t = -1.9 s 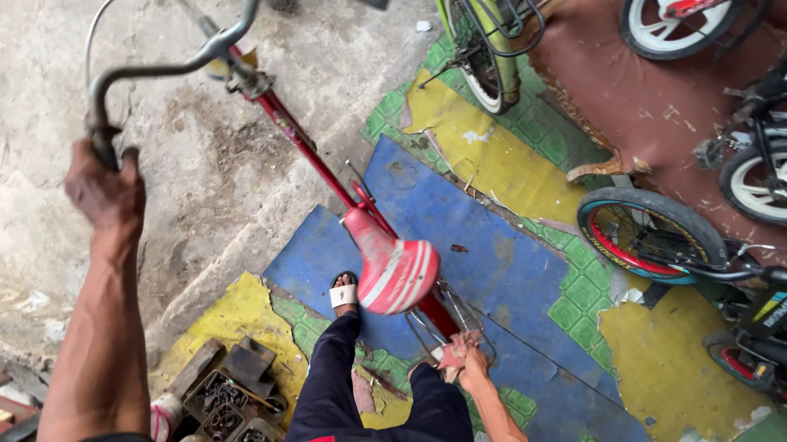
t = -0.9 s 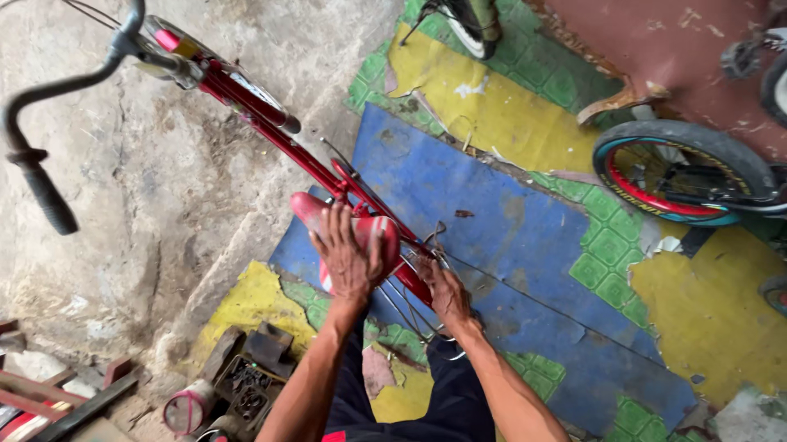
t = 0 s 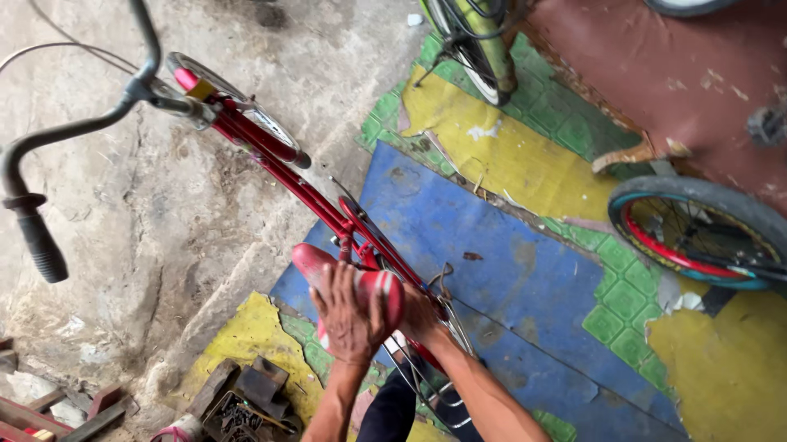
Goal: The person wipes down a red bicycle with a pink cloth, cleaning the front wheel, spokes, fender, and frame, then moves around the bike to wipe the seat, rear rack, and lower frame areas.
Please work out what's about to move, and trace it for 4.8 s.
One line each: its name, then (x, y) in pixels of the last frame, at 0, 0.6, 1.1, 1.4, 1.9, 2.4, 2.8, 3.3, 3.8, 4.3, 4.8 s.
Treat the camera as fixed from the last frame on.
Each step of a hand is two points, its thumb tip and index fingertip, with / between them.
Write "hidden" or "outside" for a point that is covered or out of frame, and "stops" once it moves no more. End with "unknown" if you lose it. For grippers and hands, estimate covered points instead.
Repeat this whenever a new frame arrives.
red bicycle: (346, 236) (347, 237) (343, 233) (342, 235) (361, 253) stops
pink cloth: hidden hidden (344, 252) (346, 247) (346, 245) (338, 208) (350, 224) (365, 244) (378, 269) (407, 289) (392, 304)
left hand: (379, 289)/(347, 264) (370, 292)/(345, 270) (369, 293)/(345, 271) (373, 292)/(342, 271) (376, 289)/(325, 276) (380, 285)/(319, 278) (376, 285)/(337, 279) (422, 318)/(383, 349) (423, 310)/(382, 327) (419, 319)/(382, 331) (423, 339)/(386, 345)
right hand: (376, 299)/(378, 282) (388, 278)/(388, 277) (330, 266)/(315, 254) (335, 253)/(320, 249) (338, 236)/(331, 229) (336, 205)/(330, 206) (384, 244)/(371, 245) (374, 237)/(366, 238) (377, 269)/(366, 271) (408, 294)/(407, 298) (408, 312)/(396, 318)

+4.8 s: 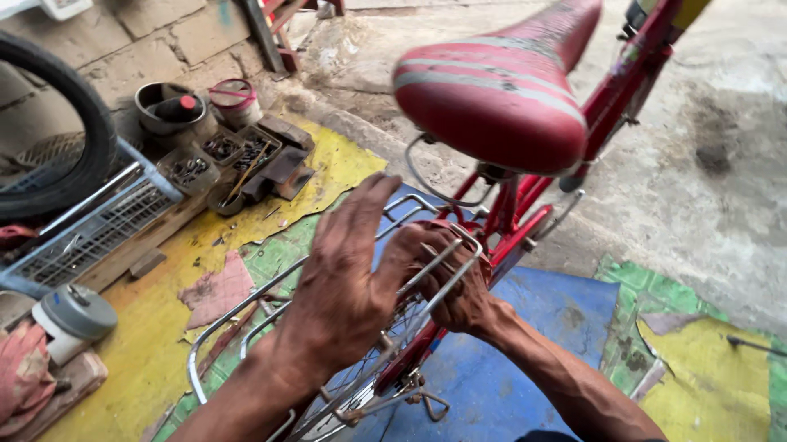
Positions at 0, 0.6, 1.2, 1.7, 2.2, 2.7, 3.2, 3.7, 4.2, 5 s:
pink cloth: (433, 243) (386, 302) (333, 369) (378, 346) (494, 347) outside outside outside (349, 425) (448, 416)
left hand: (415, 233)/(392, 176) (407, 223)/(379, 167) (199, 315)/(199, 304) (237, 364)/(237, 353) (239, 413)/(242, 383) outside outside outside outside/(326, 437) (438, 428)/(435, 412)
right hand: (418, 275)/(406, 255) (386, 296)/(381, 269) (335, 384)/(302, 344) (369, 335)/(356, 302) (464, 368)/(456, 353) outside outside (433, 432)/(419, 415) (466, 387)/(457, 381) (455, 429)/(423, 402)

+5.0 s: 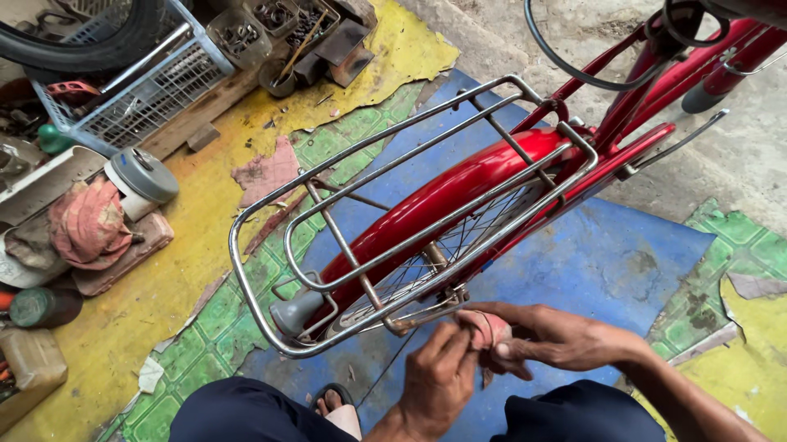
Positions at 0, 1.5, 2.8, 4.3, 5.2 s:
pink cloth: (488, 338) (549, 228) hidden (649, 30) (585, 190)
left hand: (475, 346)/(475, 331) (539, 155)/(524, 101) (570, 169)/(541, 107) (591, 135)/(563, 120) (605, 143)/(570, 122)
right hand: (495, 351)/(463, 319) (558, 220)/(553, 215) (536, 138)/(549, 158) (623, 78)/(663, 37) (591, 204)/(586, 189)

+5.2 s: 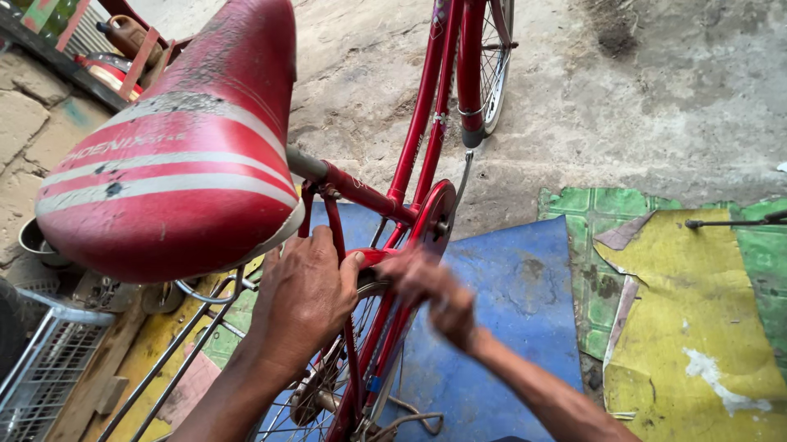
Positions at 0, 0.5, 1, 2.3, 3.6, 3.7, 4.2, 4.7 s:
pink cloth: (406, 273) (442, 273) (454, 232) (453, 230) (444, 260) (435, 276) (429, 293) (390, 368)
left hand: (360, 256)/(330, 253) (362, 260)/(326, 257) (362, 265)/(325, 252) (364, 265)/(324, 252) (371, 264)/(331, 253) (368, 265)/(331, 253) (371, 263)/(333, 251) (375, 261)/(334, 248)
right hand: (419, 279)/(405, 272) (445, 276)/(435, 281) (448, 250)/(444, 226) (436, 254)/(459, 216) (439, 285)/(434, 280) (425, 296)/(416, 291) (425, 302)/(421, 292) (383, 397)/(372, 387)

